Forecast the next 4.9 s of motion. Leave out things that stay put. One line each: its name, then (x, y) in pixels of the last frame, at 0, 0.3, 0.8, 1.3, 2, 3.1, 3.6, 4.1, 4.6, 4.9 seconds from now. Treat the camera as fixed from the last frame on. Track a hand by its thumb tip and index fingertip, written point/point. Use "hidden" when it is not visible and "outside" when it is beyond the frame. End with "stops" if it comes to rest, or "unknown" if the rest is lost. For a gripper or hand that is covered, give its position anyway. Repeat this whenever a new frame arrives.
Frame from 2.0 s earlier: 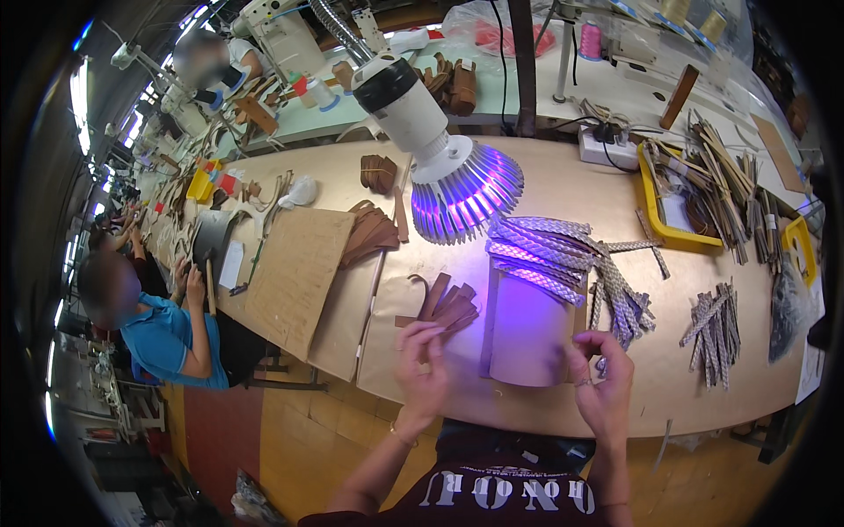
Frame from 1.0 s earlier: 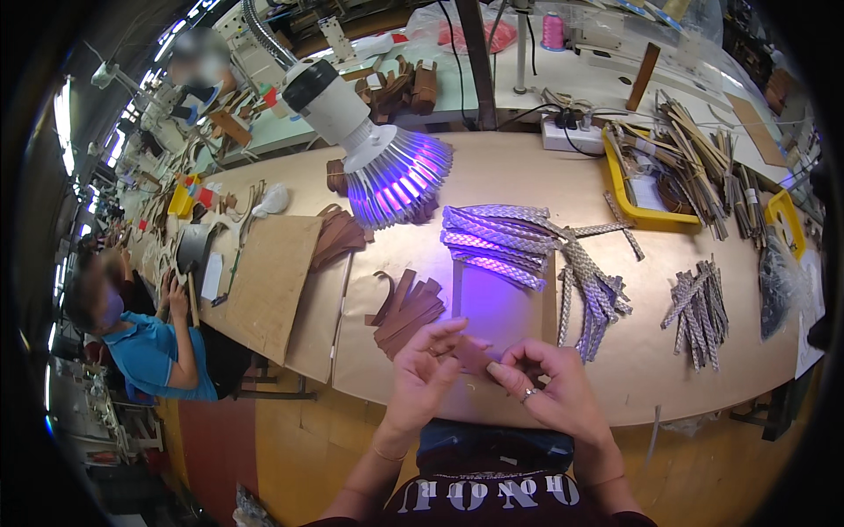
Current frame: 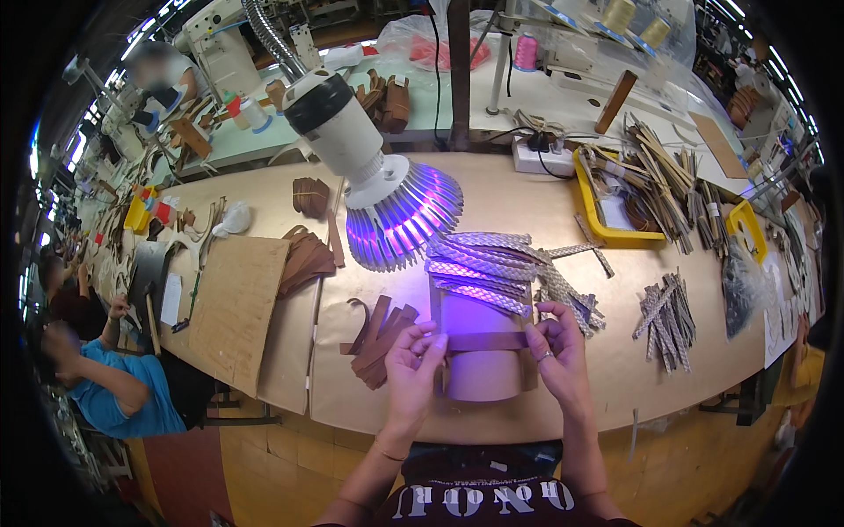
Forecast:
brown leather strip: hidden hidden hidden hidden hidden (475, 410) (473, 394) (477, 364) (483, 352) (484, 353)
left hand: (441, 338)/(433, 323) (439, 340)/(432, 324) (432, 330)/(420, 320) (424, 337)/(420, 326) (392, 336)/(390, 332) (462, 414)/(471, 392) (446, 385)/(443, 381) (441, 361)/(439, 360) (443, 357)/(443, 357) (455, 358)/(452, 360)
right hand: (526, 330)/(537, 308) (532, 336)/(540, 311) (532, 335)/(556, 310) (542, 332)/(548, 323) (423, 407)/(421, 395) (462, 430)/(461, 409) (500, 405)/(507, 395) (503, 375)/(520, 364) (523, 348)/(541, 334) (519, 349)/(536, 340)

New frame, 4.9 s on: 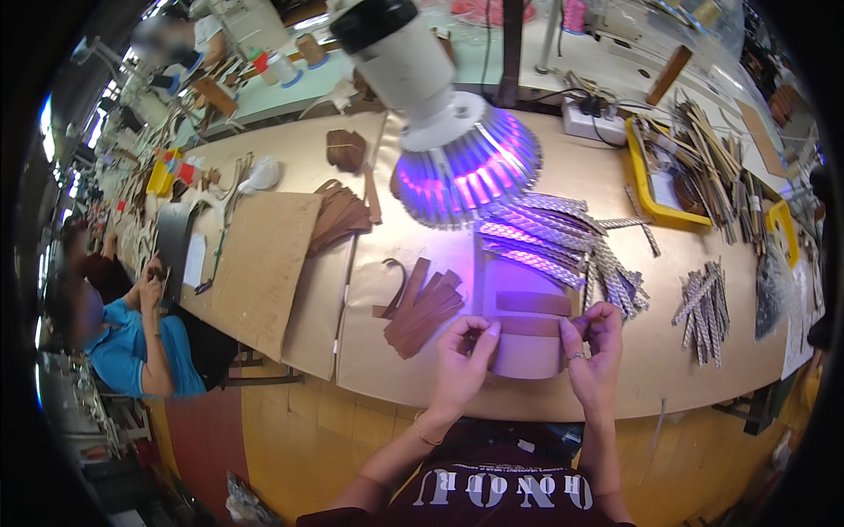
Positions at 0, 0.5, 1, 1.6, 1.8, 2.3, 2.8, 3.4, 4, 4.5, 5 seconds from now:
brown leather strip: hidden hidden hidden (457, 412) (496, 406) (514, 399) (528, 350) stops
left hand: (496, 328)/(493, 330) (438, 302)/(436, 296) (418, 293)/(418, 289) (455, 430)/(452, 431) (489, 445)/(486, 441) (488, 395)/(506, 371) (487, 346)/(479, 328) (460, 326)/(454, 308) (416, 278)/(414, 269) (350, 299)/(351, 284) (489, 468)/(495, 461)
right hand: (564, 324)/(582, 316) (498, 404)/(494, 395) (441, 347)/(446, 328) (468, 432)/(455, 385) (488, 455)/(470, 421) (522, 414)/(526, 408) (562, 350)/(571, 336) (575, 347)/(589, 336) (417, 363)/(407, 330) (388, 350)/(392, 338) (496, 463)/(480, 456)

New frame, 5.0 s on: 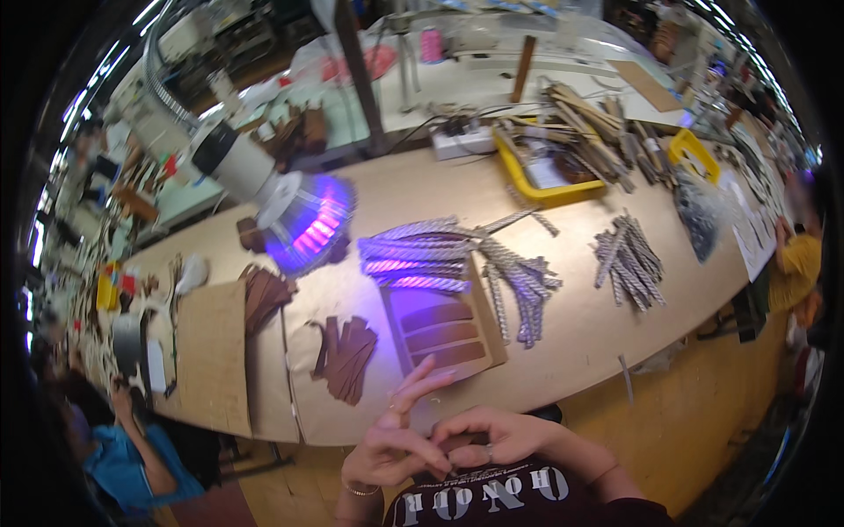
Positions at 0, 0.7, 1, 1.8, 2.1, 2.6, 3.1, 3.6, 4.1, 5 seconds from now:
brown leather strip: (455, 448) (453, 358) (434, 311) (437, 306) (439, 310) (437, 308) (428, 309) stops
left hand: (443, 469)/(446, 462) (414, 369)/(406, 356) (395, 314)/(383, 303) (399, 314)/(387, 307) (403, 317)/(390, 310) (398, 311)/(386, 307) (417, 346)/(416, 326) (412, 344)/(410, 326) (407, 348)/(408, 330) (427, 387)/(420, 371)
right hand: (446, 463)/(434, 462) (483, 351)/(485, 332) (470, 305)/(476, 287) (473, 295)/(482, 286) (473, 302)/(483, 295) (471, 298)/(485, 290) (446, 333)/(445, 308) (442, 330)/(438, 302) (437, 330)/(439, 301) (463, 373)/(464, 358)

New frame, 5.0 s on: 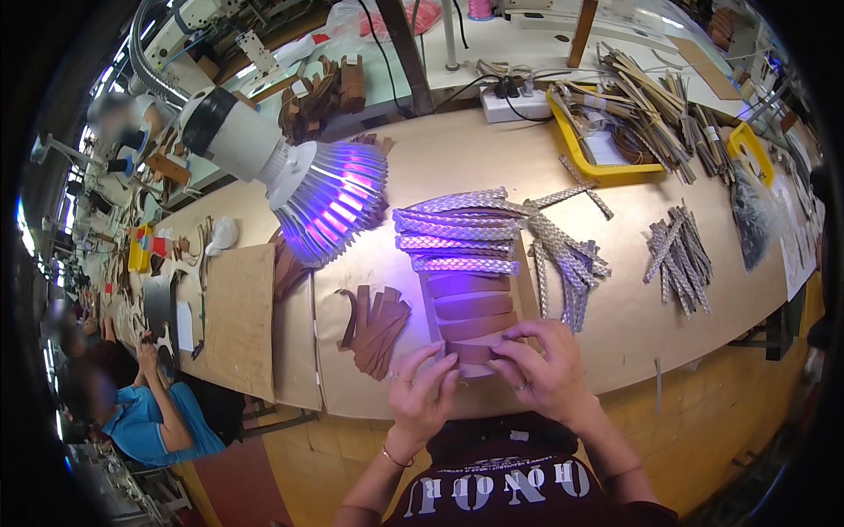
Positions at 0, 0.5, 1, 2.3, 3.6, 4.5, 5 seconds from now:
silver braided strip: hidden hidden hidden hidden (586, 337) (486, 369) (463, 336)
left hand: (456, 370)/(452, 354) (456, 366)/(447, 346) (464, 372)/(452, 347) (448, 384)/(440, 344) (578, 350)/(582, 338) (467, 381)/(476, 364) (437, 347)/(450, 332)
right hand: (496, 362)/(499, 347) (500, 352)/(503, 337) (496, 353)/(496, 326) (601, 295)/(610, 282) (605, 330)/(595, 309) (497, 377)/(499, 362) (476, 331)/(471, 315)

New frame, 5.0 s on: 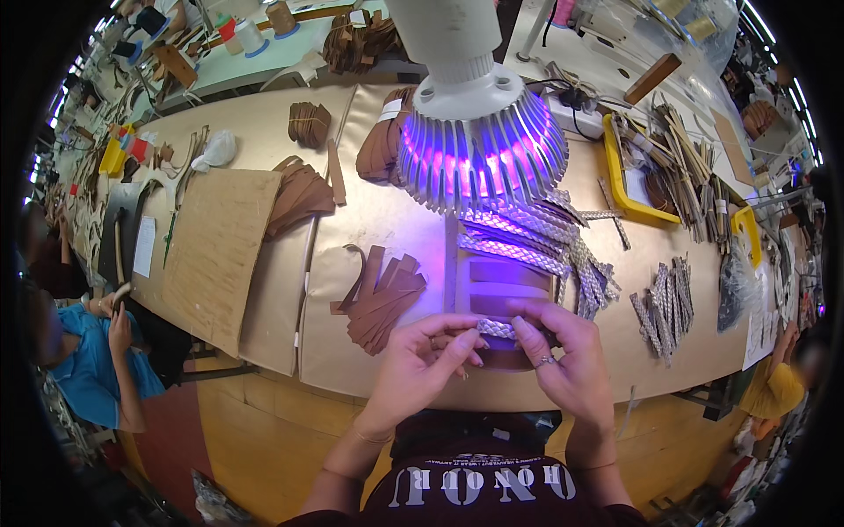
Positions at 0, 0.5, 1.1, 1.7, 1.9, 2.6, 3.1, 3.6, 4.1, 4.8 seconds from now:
silver braided strip: (498, 328) (533, 281) (512, 280) (491, 281) (493, 281) (495, 281) (502, 279) (514, 280) (506, 281) (509, 294)
left hand: (468, 334)/(479, 320) (463, 287)/(459, 265) (475, 284)/(477, 280) (468, 287)/(464, 258) (468, 288)/(464, 259) (461, 287)/(459, 259) (489, 317)/(487, 288) (495, 326)/(497, 289) (487, 329)/(488, 290) (506, 349)/(508, 305)
right hand: (518, 325)/(512, 308) (552, 288)/(553, 282) (530, 285)/(530, 274) (512, 281)/(516, 272) (515, 283)/(519, 274) (511, 281)/(513, 273) (499, 282)/(512, 272) (553, 280)/(570, 284) (535, 277)/(548, 287) (536, 299)/(544, 307)

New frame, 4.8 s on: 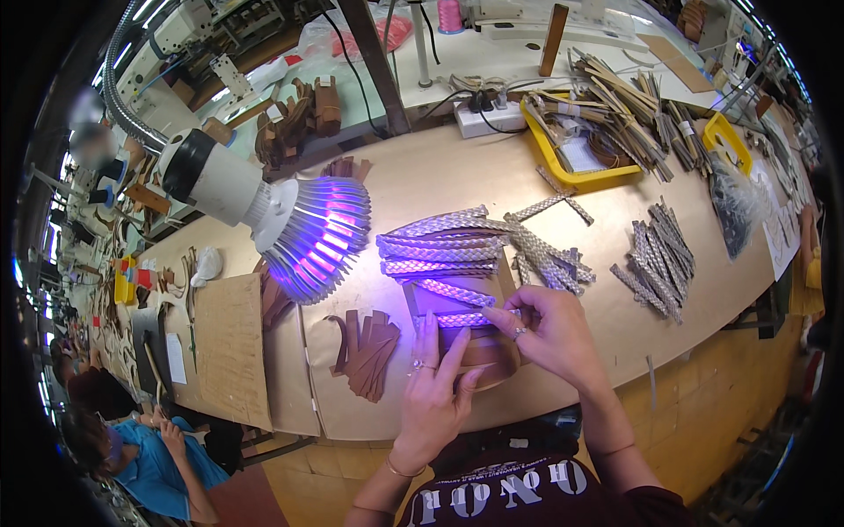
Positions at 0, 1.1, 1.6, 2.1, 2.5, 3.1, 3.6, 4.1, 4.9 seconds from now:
silver braided strip: (464, 319) (469, 310) (461, 310) (459, 310) (467, 306) (456, 304) (457, 303) (467, 307) (463, 312)
left hand: (479, 368)/(465, 329) (487, 363)/(465, 320) (492, 359)/(465, 317) (497, 356)/(467, 315) (503, 354)/(478, 311) (499, 355)/(474, 312) (508, 356)/(480, 310) (516, 362)/(480, 314) (518, 370)/(477, 318)
right hand: (489, 316)/(507, 318) (499, 296)/(517, 300) (482, 291)/(500, 298) (482, 291)/(505, 297) (493, 288)/(514, 303) (474, 285)/(497, 295) (476, 283)/(500, 286) (499, 293)/(522, 297) (489, 299)/(503, 306)

